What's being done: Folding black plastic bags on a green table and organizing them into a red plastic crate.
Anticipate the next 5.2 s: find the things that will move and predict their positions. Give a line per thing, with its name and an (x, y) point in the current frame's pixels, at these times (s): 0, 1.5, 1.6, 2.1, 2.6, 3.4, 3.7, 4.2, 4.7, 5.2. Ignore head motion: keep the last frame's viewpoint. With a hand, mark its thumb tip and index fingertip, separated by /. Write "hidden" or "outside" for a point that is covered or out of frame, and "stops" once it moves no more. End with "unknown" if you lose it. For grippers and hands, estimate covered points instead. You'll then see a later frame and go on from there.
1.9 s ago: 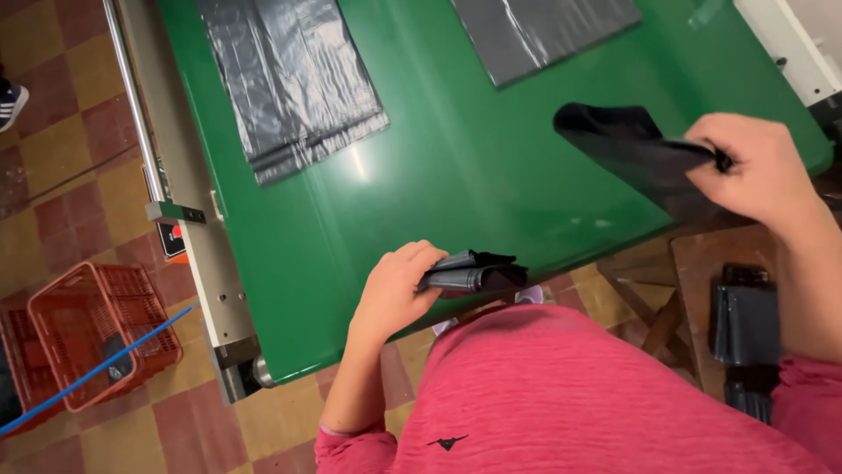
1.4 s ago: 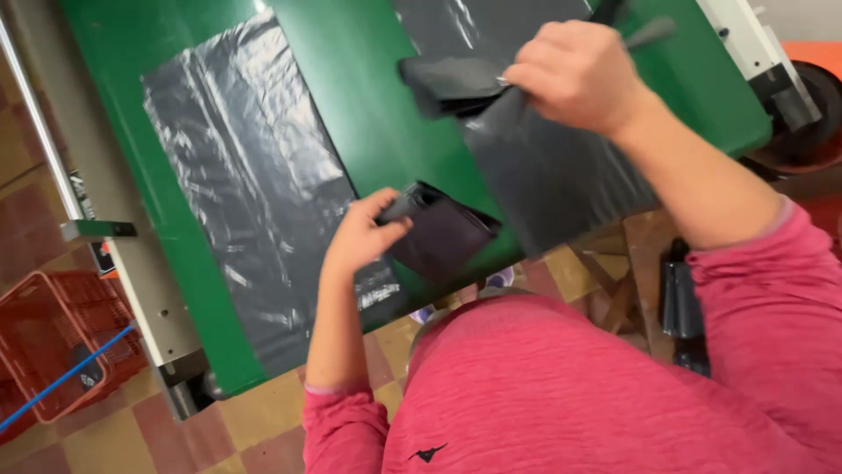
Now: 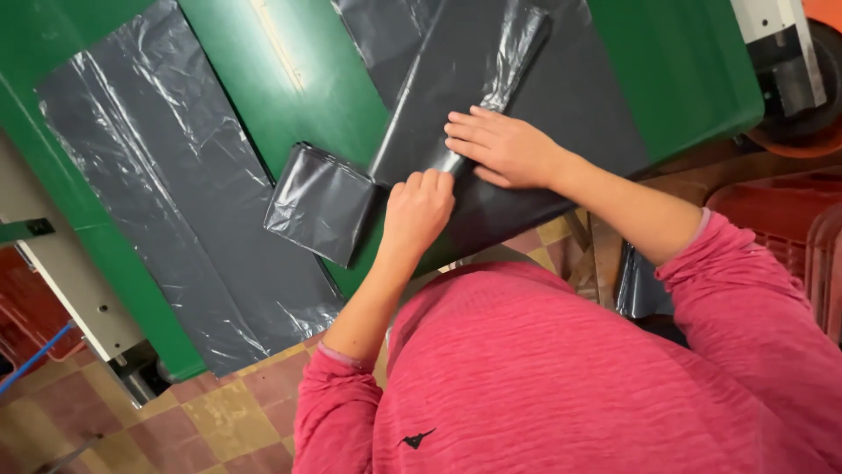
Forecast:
small bundle of folded black bags: (320, 203) (429, 181) (434, 169) (429, 189) (452, 143) (417, 144) (450, 135) (456, 116) (450, 129) (528, 230)
black plastic bag: (460, 86) (437, 165) (444, 155) (435, 176) hidden hidden hidden hidden hidden hidden
left hand: (447, 192)/(442, 191) (317, 350)/(315, 367) (304, 361)/(301, 368) (317, 323)/(317, 315) (333, 303)/(334, 299) (85, 191)/(24, 180) (73, 194)/outside (412, 86)/(395, 74) (406, 105)/(392, 85) (474, 221)/(482, 198)
right hand: (483, 172)/(452, 147) (482, 140)/(491, 131) (480, 122)/(488, 114) (451, 238)/(456, 193) (469, 129)/(499, 91) (451, 128)/(467, 117) (480, 111)/(493, 105) (487, 92)/(493, 97) (479, 110)/(496, 103) (544, 258)/(595, 218)

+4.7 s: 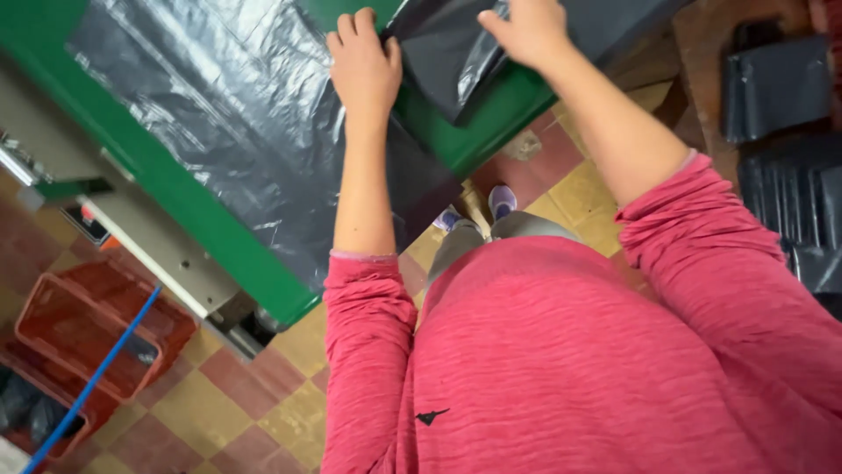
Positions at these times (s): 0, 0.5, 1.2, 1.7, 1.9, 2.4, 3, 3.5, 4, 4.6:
small bundle of folded black bags: (450, 55) (554, 167) (536, 267) (539, 227) (536, 238) (546, 260) hidden hidden hidden hidden
stack of folded black bags: (776, 87) (776, 87) (776, 87) hidden hidden hidden (591, 279) (641, 344) (608, 316) (618, 314)
left hand: (391, 40)/(368, 20) (489, 168)/(494, 140) (502, 242)/(495, 222) (496, 231)/(490, 224) (494, 231)/(489, 224) (534, 243)/(513, 228) (587, 297)/(583, 280) (643, 354)/(634, 340) (621, 367)/(607, 343) (627, 313)/(628, 290)
right hand: (482, 19)/(503, 3) (578, 197)/(638, 139) (552, 265)/(554, 247) (560, 236)/(572, 221) (558, 250)/(568, 237) (552, 271)/(568, 260) (553, 283)/(544, 270) (662, 345)/(655, 331) (639, 319)/(637, 307) (632, 312)/(614, 300)

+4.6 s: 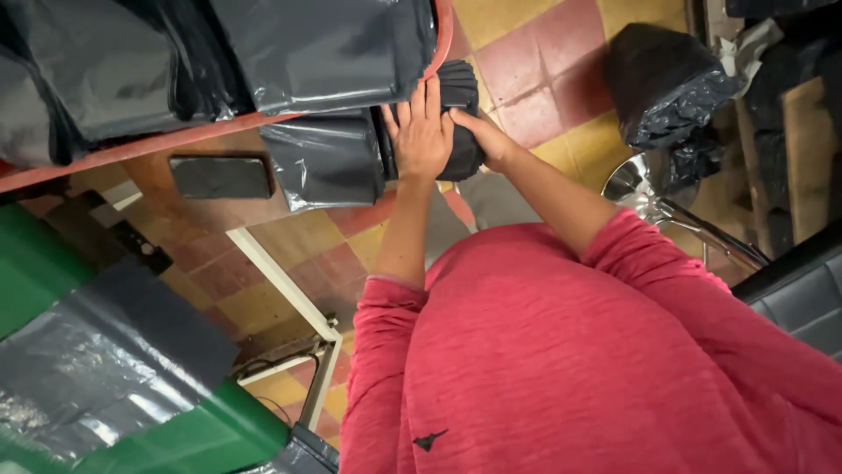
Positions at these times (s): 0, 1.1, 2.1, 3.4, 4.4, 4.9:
stack of folded black bags: (441, 125) (570, 322) outside hidden hidden hidden
thick stack of folded black bags: (324, 161) (324, 161) (324, 161) (517, 175) (656, 181) hidden
left hand: (448, 117)/(429, 76) (494, 332)/(505, 282) (421, 121)/(427, 89) (465, 130)/(452, 134) outside unknown
right hand: (455, 112)/(446, 99) (611, 308)/(590, 256) outside (541, 208)/(532, 186) outside unknown

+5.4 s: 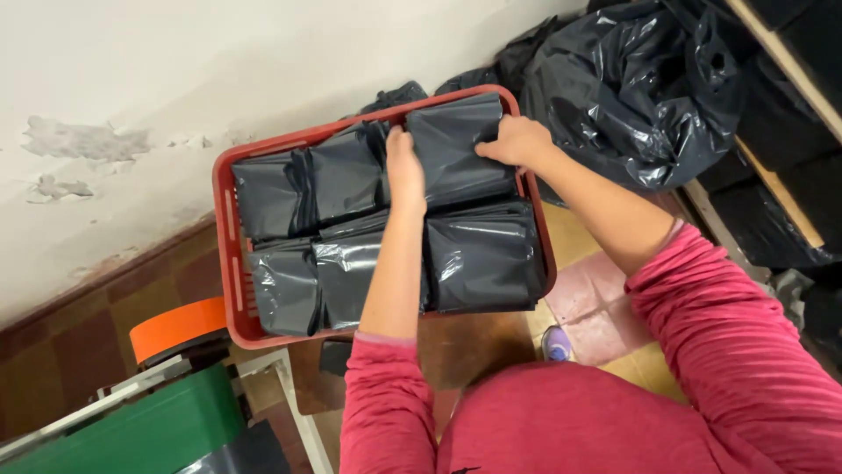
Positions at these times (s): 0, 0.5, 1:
thick stack of folded black bags: (458, 149) (454, 179) (436, 265)
left hand: (409, 135)/(415, 125) (482, 184)/(461, 143) (367, 345)/(353, 318)
right hand: (477, 151)/(508, 148) (497, 186)/(505, 163) (450, 383)/(425, 335)

